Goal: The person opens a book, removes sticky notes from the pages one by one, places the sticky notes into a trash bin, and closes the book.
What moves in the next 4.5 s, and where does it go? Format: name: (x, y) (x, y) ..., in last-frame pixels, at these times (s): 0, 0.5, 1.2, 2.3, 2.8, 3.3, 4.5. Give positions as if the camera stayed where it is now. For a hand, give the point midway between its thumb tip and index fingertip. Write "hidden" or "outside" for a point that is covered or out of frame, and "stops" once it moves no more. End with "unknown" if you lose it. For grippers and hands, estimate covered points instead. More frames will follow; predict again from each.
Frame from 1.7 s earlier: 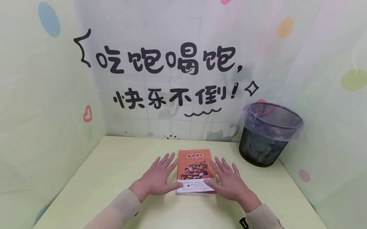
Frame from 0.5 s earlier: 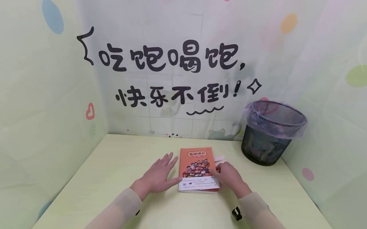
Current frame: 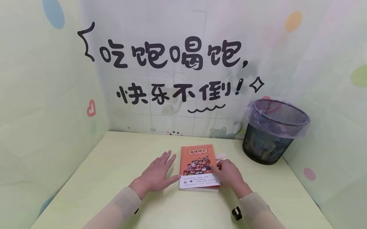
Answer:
orange paperback book: (199, 167) (198, 166) (196, 164) (187, 165) (184, 166) stops
right hand: (209, 168) (207, 157) (197, 153) (177, 170) (172, 175) (172, 177) (173, 178)

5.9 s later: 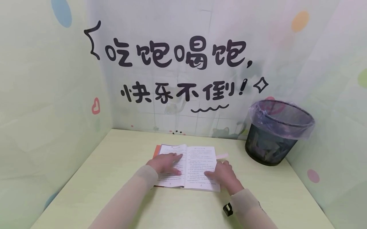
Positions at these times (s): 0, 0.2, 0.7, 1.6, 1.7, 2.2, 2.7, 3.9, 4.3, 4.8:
right hand: (206, 171) (206, 170) (206, 169) (201, 160) (199, 160) (193, 159) (203, 165) (189, 159) (188, 164) (185, 166)

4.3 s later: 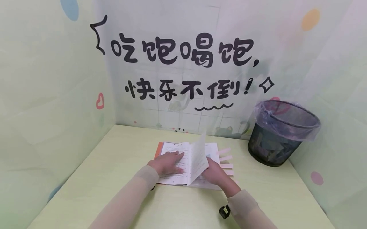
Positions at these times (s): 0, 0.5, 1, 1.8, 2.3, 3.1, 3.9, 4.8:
left hand: (179, 162) (173, 161) (164, 159) (180, 157) (183, 159) unknown
right hand: (191, 162) (188, 164) (179, 174) (176, 175) (179, 172) (206, 165) (206, 169) (212, 165)

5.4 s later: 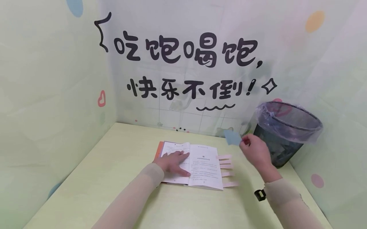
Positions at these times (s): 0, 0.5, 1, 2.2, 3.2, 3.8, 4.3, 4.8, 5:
blue square sticky note: (233, 137) (273, 111) (292, 113) hidden hidden hidden hidden hidden hidden
pink sticky note strip: (225, 156) (225, 156) (225, 156) (225, 156) (224, 157) (224, 157) (223, 159) (226, 152) (228, 146)
right hand: (237, 142) (278, 115) (296, 116) (229, 143) (223, 157) (223, 158) (224, 159) (226, 151) (230, 145)

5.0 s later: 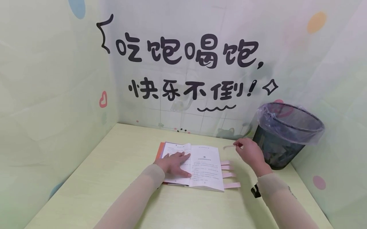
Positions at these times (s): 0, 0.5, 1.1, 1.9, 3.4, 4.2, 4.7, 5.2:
pink sticky note strip: (229, 147) (250, 124) (290, 114) hidden hidden hidden hidden hidden
right hand: (231, 146) (253, 125) (294, 116) (259, 127) (213, 172) (212, 171) (212, 160) (209, 152)

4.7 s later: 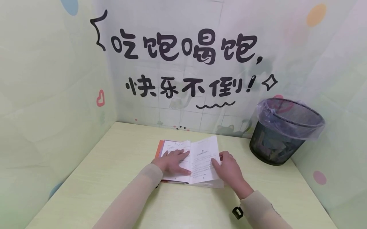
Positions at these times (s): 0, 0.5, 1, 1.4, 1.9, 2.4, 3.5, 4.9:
left hand: (185, 161) (180, 157) (167, 156) (163, 153) (166, 145) (182, 157) (184, 161) (183, 160)
right hand: (211, 158) (208, 150) (191, 155) (178, 170) (175, 176) (176, 176) (209, 173) (209, 151)

